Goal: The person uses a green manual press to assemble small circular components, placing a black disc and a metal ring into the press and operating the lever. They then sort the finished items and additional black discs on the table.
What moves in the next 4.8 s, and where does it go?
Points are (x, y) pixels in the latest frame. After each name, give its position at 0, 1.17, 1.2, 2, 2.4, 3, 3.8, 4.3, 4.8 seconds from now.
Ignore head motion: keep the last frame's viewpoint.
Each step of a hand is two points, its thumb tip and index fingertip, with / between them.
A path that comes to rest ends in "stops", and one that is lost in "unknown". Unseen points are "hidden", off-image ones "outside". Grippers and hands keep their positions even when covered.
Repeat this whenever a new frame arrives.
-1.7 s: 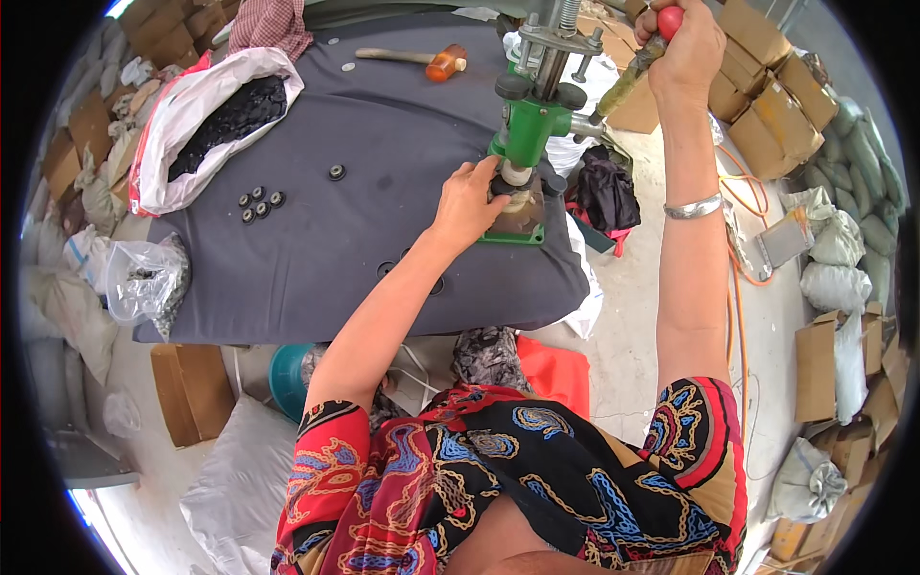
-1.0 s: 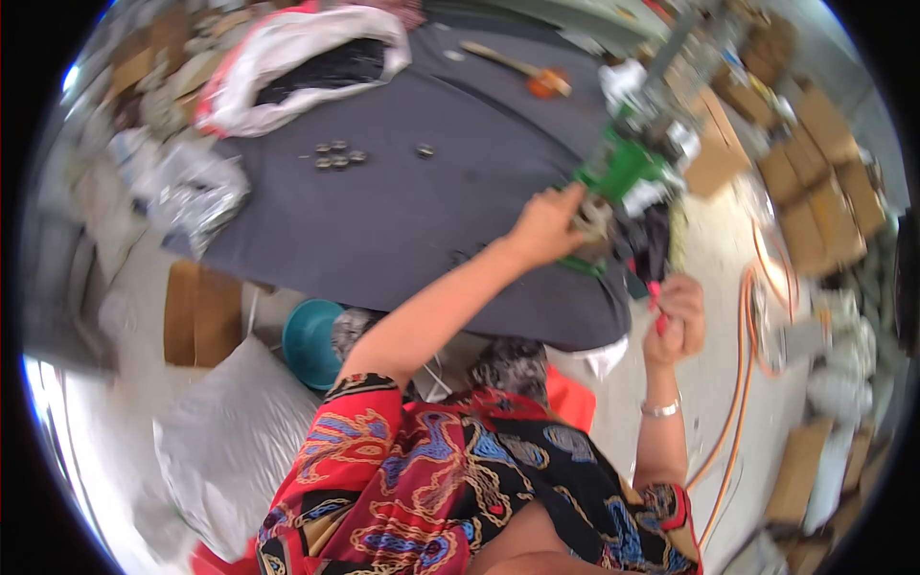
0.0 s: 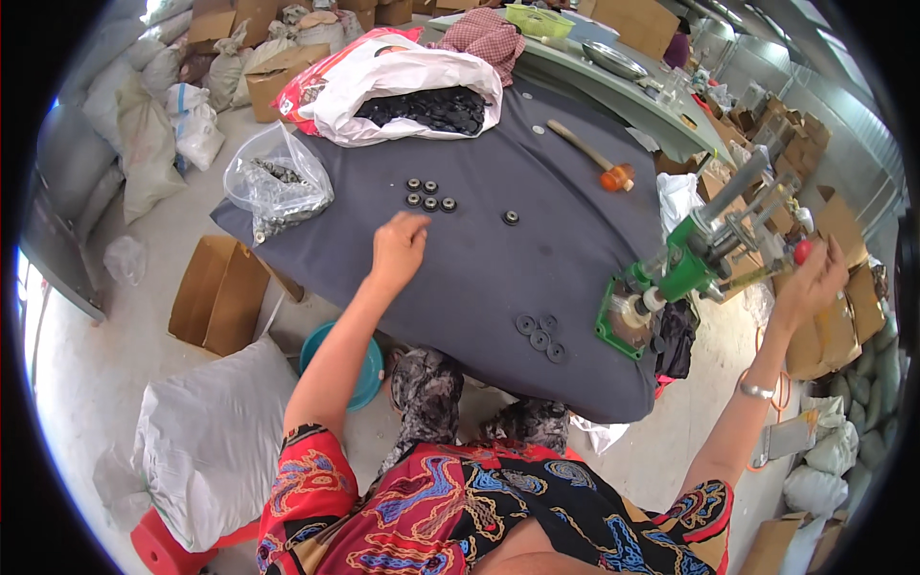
left hand: (422, 230)/(427, 220) (392, 163)/(394, 164) (392, 163)/(394, 165) (390, 163)/(392, 161) (391, 161)/(393, 160) (389, 161)/(392, 159) (390, 160)/(394, 157) stops
right hand: (823, 243)/(825, 238) (444, 144)/(445, 143) (442, 142)/(443, 141) (364, 118)/(359, 110) (438, 115)/(439, 108) (392, 125)/(380, 108) (398, 113)/(397, 104) (367, 125)/(365, 111) (409, 128)/(407, 117)

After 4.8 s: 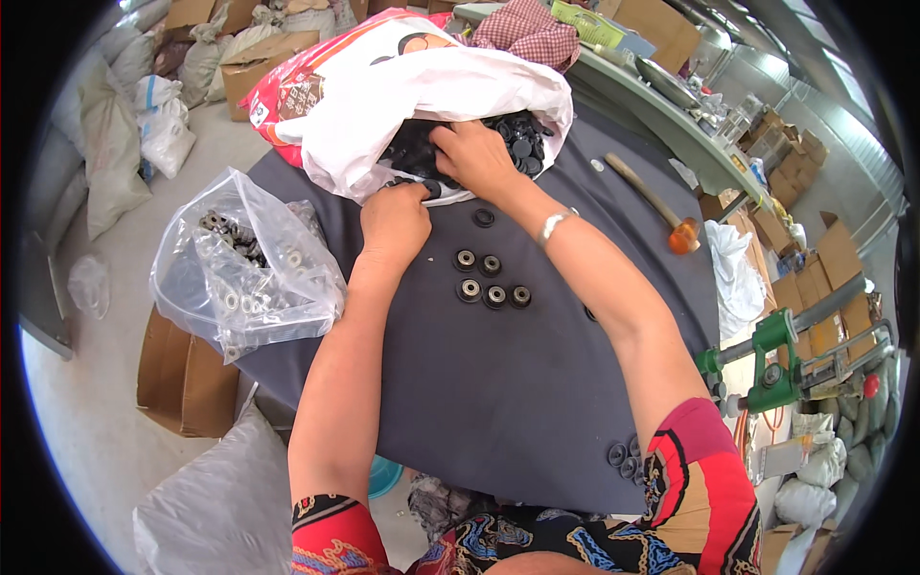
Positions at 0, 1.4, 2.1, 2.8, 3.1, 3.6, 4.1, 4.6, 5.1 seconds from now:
press lever with red knob: (838, 390) (838, 390) (826, 374) (815, 368) (815, 373) (818, 377) (815, 365) (818, 369) (794, 437)
black wheel with metal ring: (469, 290) (469, 290) (469, 290) (469, 290) (450, 280) (452, 278) (647, 358) (701, 397) (700, 396)
handful of black discs: (424, 188) (466, 395) stops
left hand: (418, 202)/(424, 194) (393, 386)/(397, 358) (374, 355)/(378, 331) (408, 344)/(406, 322) (448, 287)/(448, 263) (454, 286)/(453, 265) (643, 369)/(652, 345) (695, 409)/(712, 376) (697, 408)/(711, 373)
right hand: (445, 160)/(443, 143) (773, 456)/(779, 447) (888, 364)/(887, 342) (875, 341)/(868, 327) (876, 345)/(869, 331) (875, 353)/(871, 339) (872, 350)/(870, 349) (876, 353)/(873, 352) (810, 471)/(810, 468)

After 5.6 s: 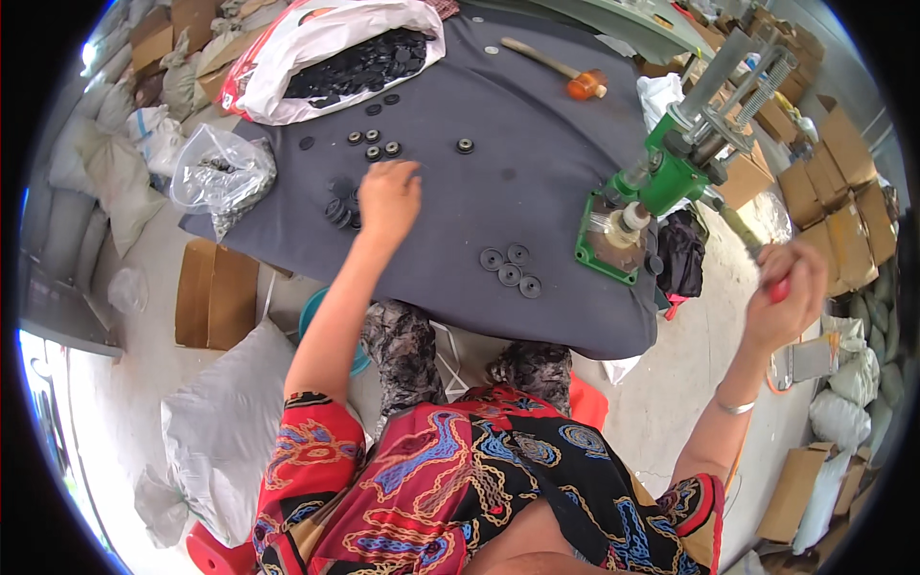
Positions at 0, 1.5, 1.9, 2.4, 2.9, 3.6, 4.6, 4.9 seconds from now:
press lever with red knob: (745, 236) (765, 193) (763, 196) (762, 196) (761, 188) (767, 192) (714, 270) (739, 250)
black wheel with metal ring: (392, 148) hidden (394, 148) (392, 146) (386, 146) (616, 223) (616, 220) (594, 219)
left hand: (416, 181)/(415, 169) (394, 147)/(390, 130) (397, 153)/(394, 139) (399, 150)/(397, 135) (394, 152)/(393, 133) (614, 235)/(622, 188) (610, 232)/(614, 185) (591, 232)/(595, 188)
right hand: (800, 262)/(789, 241) (830, 156)/(814, 141) (835, 163)/(817, 147) (835, 164)/(818, 150) (827, 150)/(810, 140) (827, 160)/(811, 147) (711, 328)/(703, 320) (773, 283)/(759, 274)

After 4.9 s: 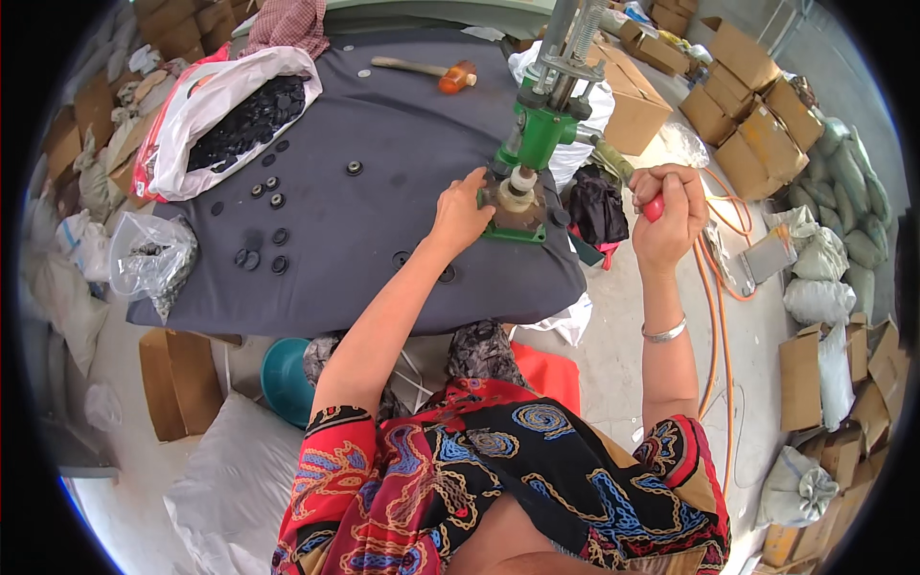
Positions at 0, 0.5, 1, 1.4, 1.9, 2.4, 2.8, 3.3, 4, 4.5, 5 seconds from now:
press lever with red knob: (622, 170) (611, 193) (632, 111) (634, 111) (632, 109) (630, 108) (633, 108) (632, 107) (628, 108) (628, 110) (631, 123)
black wheel with metal ring: (354, 168) (354, 168) (348, 170) (379, 214) (379, 214) (379, 214) (379, 214) (374, 213) (370, 216) (482, 191) (507, 190)
black plastic disc: (280, 264) (280, 264) (280, 264) (280, 263) (280, 262) (333, 226) (327, 239) (373, 212) (370, 214) (483, 190) (508, 188)
left hand: (489, 208)/(482, 167) (449, 206)/(447, 178) (365, 180)/(361, 160) (301, 228)/(299, 211) (285, 268)/(285, 249) (348, 227)/(344, 212) (345, 250)/(337, 230) (385, 214)/(378, 199) (383, 225)/(378, 203) (483, 205)/(473, 162) (513, 199)/(500, 156)
right hand: (668, 187)/(651, 184) (637, 229)/(624, 225) (688, 50)/(671, 52) (691, 48)/(673, 50) (682, 44)/(666, 45) (677, 43)/(660, 43) (679, 42)/(659, 43) (681, 43)/(663, 42) (676, 47)/(659, 51) (677, 42)/(657, 46) (679, 76)/(659, 79)

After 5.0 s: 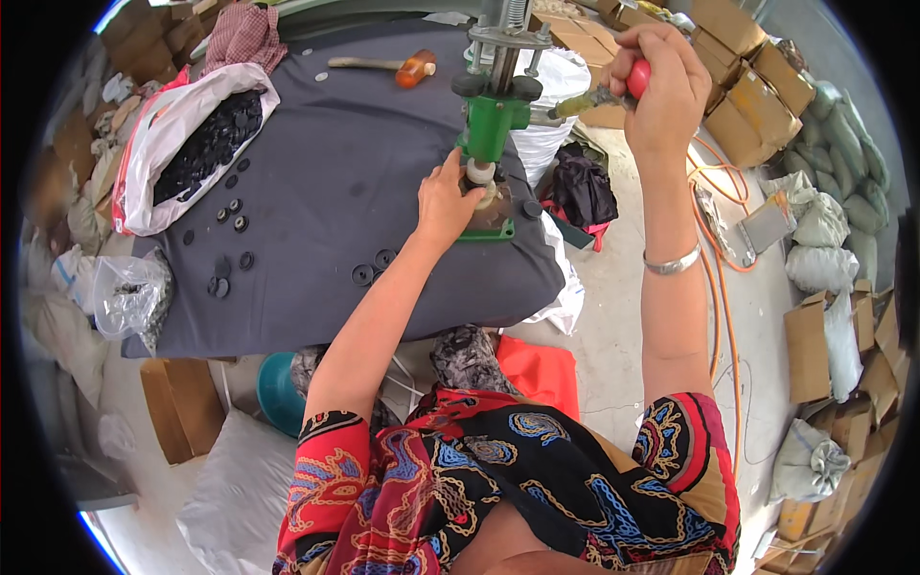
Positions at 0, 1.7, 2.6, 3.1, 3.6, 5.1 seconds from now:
black wheel with metal ring: (240, 223) (240, 223) (239, 222) (241, 221) (426, 190) hidden
black plastic disc: (246, 260) (273, 253) (241, 220) (243, 219) (427, 189) hidden
left hand: (479, 192)/(460, 148) (277, 252)/(271, 239) (252, 222)/(245, 216) (256, 222)/(247, 214) (434, 205)/(423, 169) (240, 270)/(234, 265)
right hand: (646, 35)/(621, 41) (664, 22)/(640, 25) (673, 29)/(651, 30) (677, 27)/(653, 30) (653, 14)/(630, 17) (671, 35)/(649, 38)

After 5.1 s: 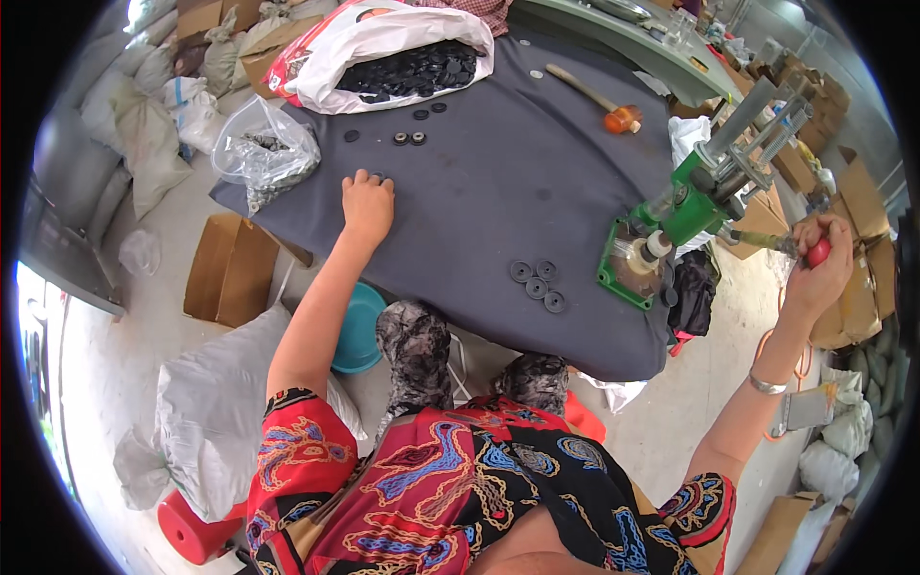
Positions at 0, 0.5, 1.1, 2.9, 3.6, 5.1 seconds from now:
press lever with red knob: (768, 241) (769, 234) (773, 241) (743, 279) (770, 238) (775, 219)
black wheel with metal ring: (418, 138) (418, 138) (418, 138) (418, 138) (418, 138) (631, 250)
left hand: (390, 196)/(386, 188) (392, 139)/(388, 129) (404, 145)/(404, 134) (419, 200)/(418, 187) (408, 157)/(405, 142) (629, 260)/(641, 211)
right hand: (833, 223)/(820, 218) (835, 211)/(821, 207) (842, 223)/(829, 218) (769, 313)/(756, 308) (836, 220)/(822, 216) (830, 175)/(818, 179)

